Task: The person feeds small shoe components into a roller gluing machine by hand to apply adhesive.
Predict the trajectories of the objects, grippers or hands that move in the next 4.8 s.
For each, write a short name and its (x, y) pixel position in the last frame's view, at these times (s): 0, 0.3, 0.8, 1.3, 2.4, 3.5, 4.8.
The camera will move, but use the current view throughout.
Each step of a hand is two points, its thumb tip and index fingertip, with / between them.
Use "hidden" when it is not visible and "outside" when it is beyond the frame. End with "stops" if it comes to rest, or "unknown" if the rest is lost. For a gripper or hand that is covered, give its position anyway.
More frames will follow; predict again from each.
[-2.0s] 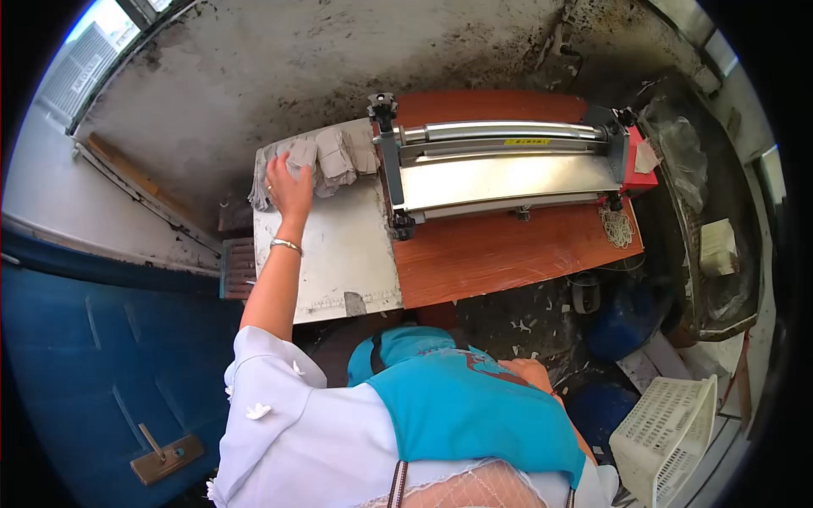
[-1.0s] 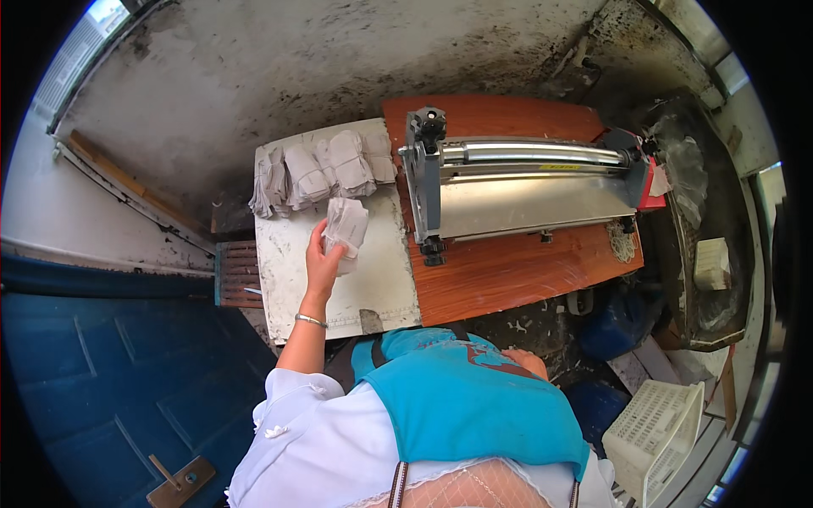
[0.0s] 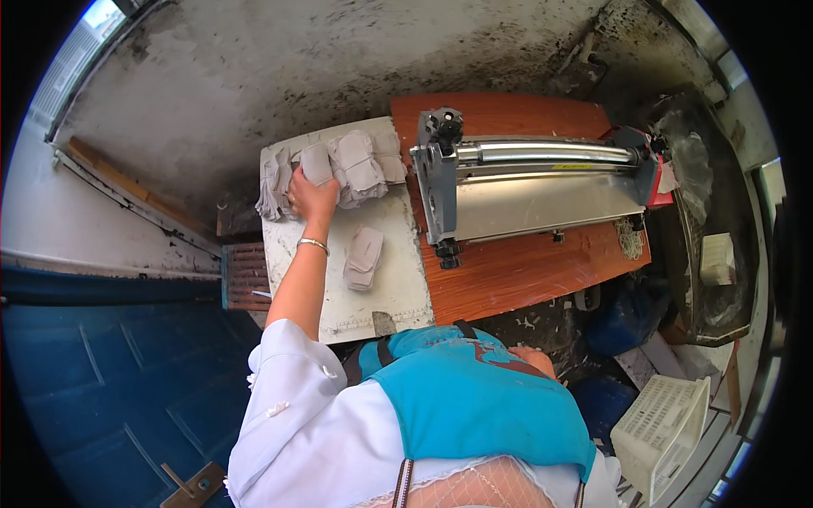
bundle of light grey shoe components: (363, 258) (363, 258) (363, 258) hidden (410, 277) (442, 300) (461, 301)
bundle of light grey shoe components: (316, 166) (332, 186) (333, 245) (366, 256) (385, 302) (409, 309) (379, 289)
white rubber band: hidden hidden hidden hidden (414, 297) (447, 311) hidden
left hand: (332, 180)/(300, 169) (340, 201)/(317, 181) (330, 247)/(336, 232) (374, 255)/(360, 237) (368, 290)/(397, 268) (391, 295)/(422, 280) (394, 280)/(400, 255)
right hand: (513, 357)/(510, 350) (512, 358)/(509, 352) (509, 352)/(507, 348) (506, 351)/(504, 346) (426, 320)/(422, 302) (463, 315)/(466, 314) (486, 298)/(485, 305)

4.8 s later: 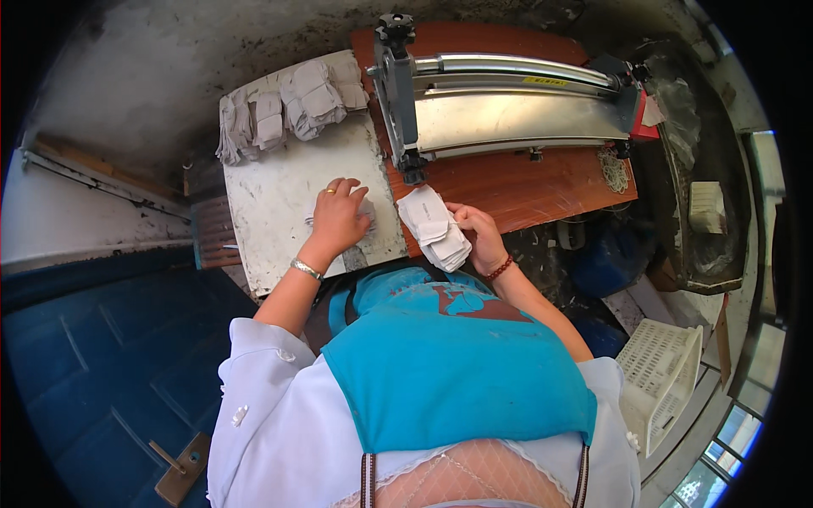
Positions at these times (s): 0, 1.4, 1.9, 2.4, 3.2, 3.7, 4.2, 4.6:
bundle of light grey shoe components: (434, 229) (405, 218) (464, 226) (466, 216) (564, 174) (562, 178) (574, 176) (574, 176)
bundle of light grey shoe components: (343, 218) (337, 222) (337, 222) (337, 222) (337, 222) (325, 222) (414, 236) (500, 234)
white rubber band: hidden hidden hidden hidden hidden (320, 223) (396, 226) (479, 229)
left hand: (361, 209)/(365, 182) (415, 219)/(379, 191) (473, 224)/(439, 197) (475, 213)/(442, 183) (352, 234)/(341, 221) (313, 210)/(292, 221) (396, 242)/(384, 209) (495, 240)/(472, 200)
right hand: (461, 220)/(459, 228) (567, 189)/(566, 189) (555, 183)/(551, 177) (476, 232)/(471, 193) (568, 179)/(561, 173) (564, 180)/(566, 181) (530, 209)/(527, 199) (501, 228)/(501, 217)

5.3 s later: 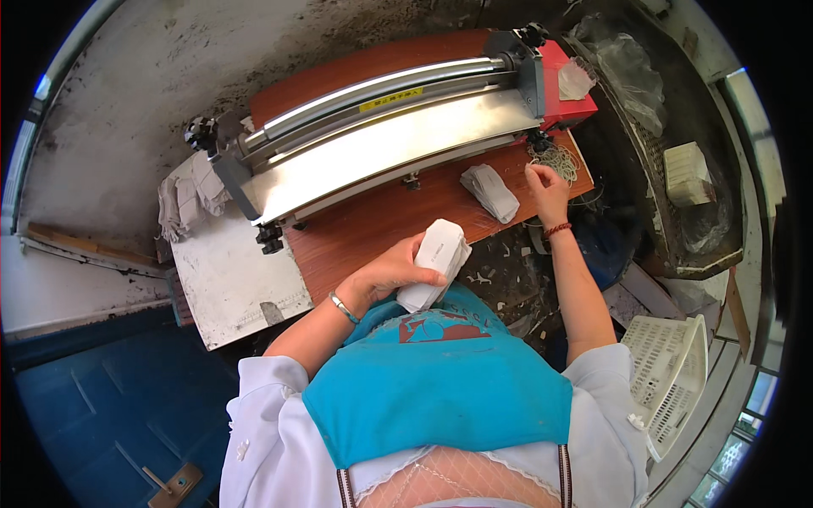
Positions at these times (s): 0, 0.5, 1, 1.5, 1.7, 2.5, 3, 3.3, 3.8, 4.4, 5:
bundle of light grey shoe components: (434, 264) (497, 219) (507, 188) (496, 193) (499, 192) (506, 189) (503, 191) (510, 183) (395, 167) (374, 158) (376, 158)
left hand: (445, 283)/(452, 240) (505, 221)/(489, 204) (501, 192)/(493, 179) (485, 206)/(473, 190) (487, 203)/(478, 188) (468, 223)/(475, 221) (466, 221)/(472, 222) (450, 219)/(458, 217) (393, 237)/(403, 228) (365, 238)/(376, 220) (362, 125)/(374, 110)
right hand: (526, 171)/(528, 165) (544, 167)/(542, 162) (507, 195)/(505, 167) (498, 200)/(502, 187) (501, 198)/(503, 191) (519, 184)/(510, 188) (508, 194)/(511, 184) (517, 188)/(519, 176) (416, 162)/(410, 140) (393, 153)/(399, 136) (418, 132)/(415, 135)

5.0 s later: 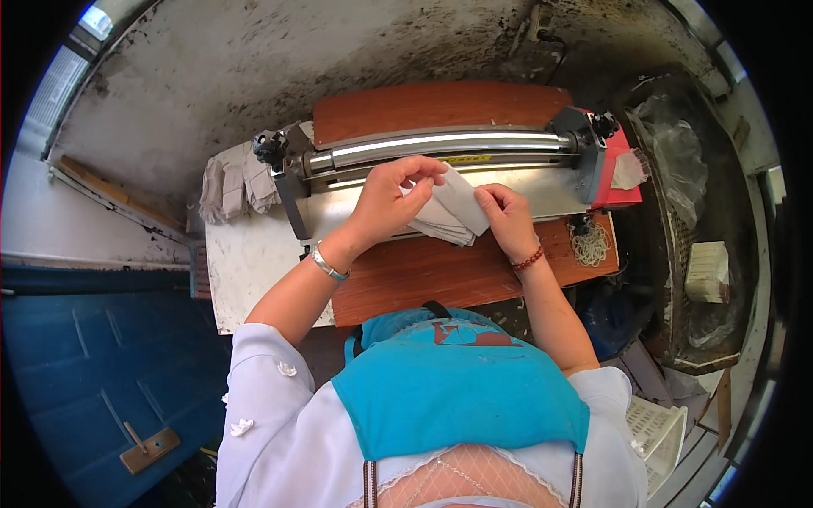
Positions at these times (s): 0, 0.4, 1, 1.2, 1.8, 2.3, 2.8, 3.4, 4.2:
thin light grey shoe piece: (460, 199) (464, 180) (426, 91) (417, 108) (432, 110) stops
thin light grey shoe piece: hidden hidden hidden hidden (426, 202) (467, 197) (471, 195) (421, 115) (421, 79)
left hand: (429, 182)/(443, 169) (450, 127)/(437, 136) (417, 86)/(417, 80) (411, 112)/(412, 103) (426, 124)/(430, 116) (438, 134)/(433, 141) (449, 134)/(440, 145) (402, 105)/(401, 102) (409, 80)/(403, 77)
right hand: (476, 195)/(471, 195) (481, 174)/(488, 174) (457, 228)/(463, 211) (451, 221)/(455, 203) (446, 217)/(448, 204) (485, 210)/(487, 204) (488, 201)/(487, 200) (456, 224)/(461, 208) (453, 224)/(451, 205)

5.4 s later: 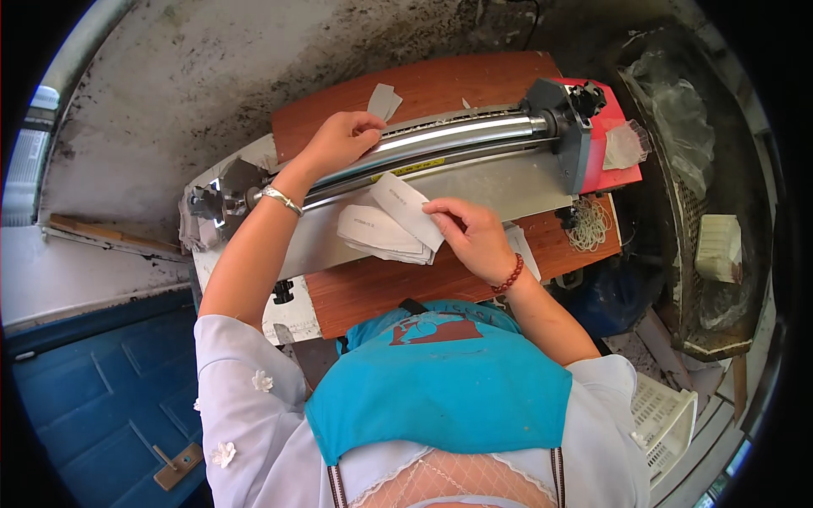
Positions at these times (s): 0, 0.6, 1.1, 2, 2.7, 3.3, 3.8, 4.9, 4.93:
thin light grey shoe piece: (406, 210) (430, 193) (404, 128) (387, 120) (400, 113) stops
thin light grey shoe piece: hidden hidden hidden hidden (433, 193) (378, 78) (387, 101) (389, 95) (389, 95)
left hand: (376, 136)/(380, 130) (405, 130)/(402, 135) (387, 124)/(393, 122) (372, 122)/(374, 111) (395, 127)/(398, 130) (366, 88)/(366, 80) (374, 124)/(377, 115) (382, 135)/(386, 131) (383, 135)/(387, 133)
right hand: (436, 219)/(428, 211) (453, 185)/(451, 181) (432, 210)/(435, 201) (407, 238)/(401, 227) (460, 194)/(457, 188) (399, 238)/(398, 219) (389, 241)/(384, 220) (454, 227)/(444, 210) (455, 226)/(446, 209)

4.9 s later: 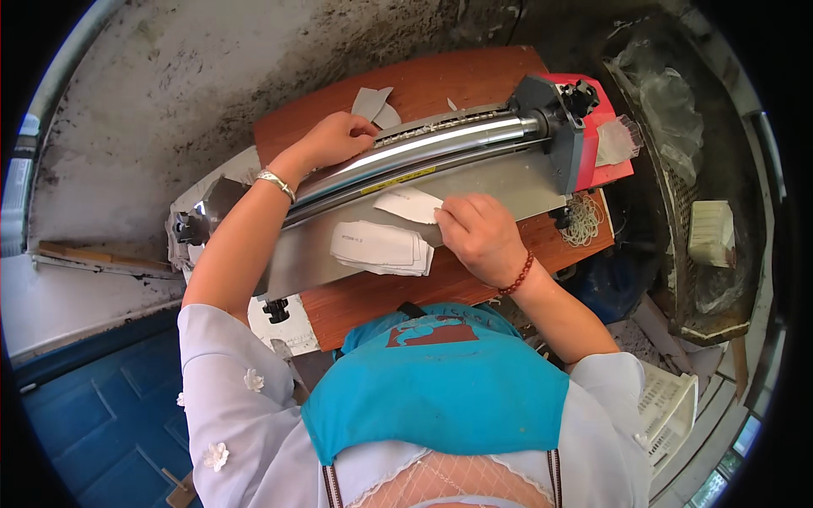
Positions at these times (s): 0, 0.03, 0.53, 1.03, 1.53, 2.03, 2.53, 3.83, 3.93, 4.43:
thin light grey shoe piece: (409, 206) (412, 206) (385, 125) (380, 120) (385, 114) (385, 114) (385, 114) hidden hidden hidden
thin light grey shoe piece: hidden hidden hidden hidden (376, 238) (395, 216) (385, 138) (389, 116) stops
left hand: (369, 140)/(373, 136) (370, 141)/(374, 138) (363, 120)/(364, 115) (359, 130)/(363, 121) (370, 127)/(376, 120) (368, 135)/(370, 131) (372, 137)/(377, 135) (376, 127)/(384, 118) (377, 131)/(385, 121) (376, 137)/(385, 124)
right hand: (449, 233)/(439, 216) (450, 232)/(440, 216) (410, 257)/(403, 238) (412, 270)/(398, 256) (414, 273)/(402, 258) (441, 240)/(434, 227) (422, 242)/(415, 227) (422, 254)/(421, 250) (426, 254)/(425, 249) (429, 255)/(429, 249)

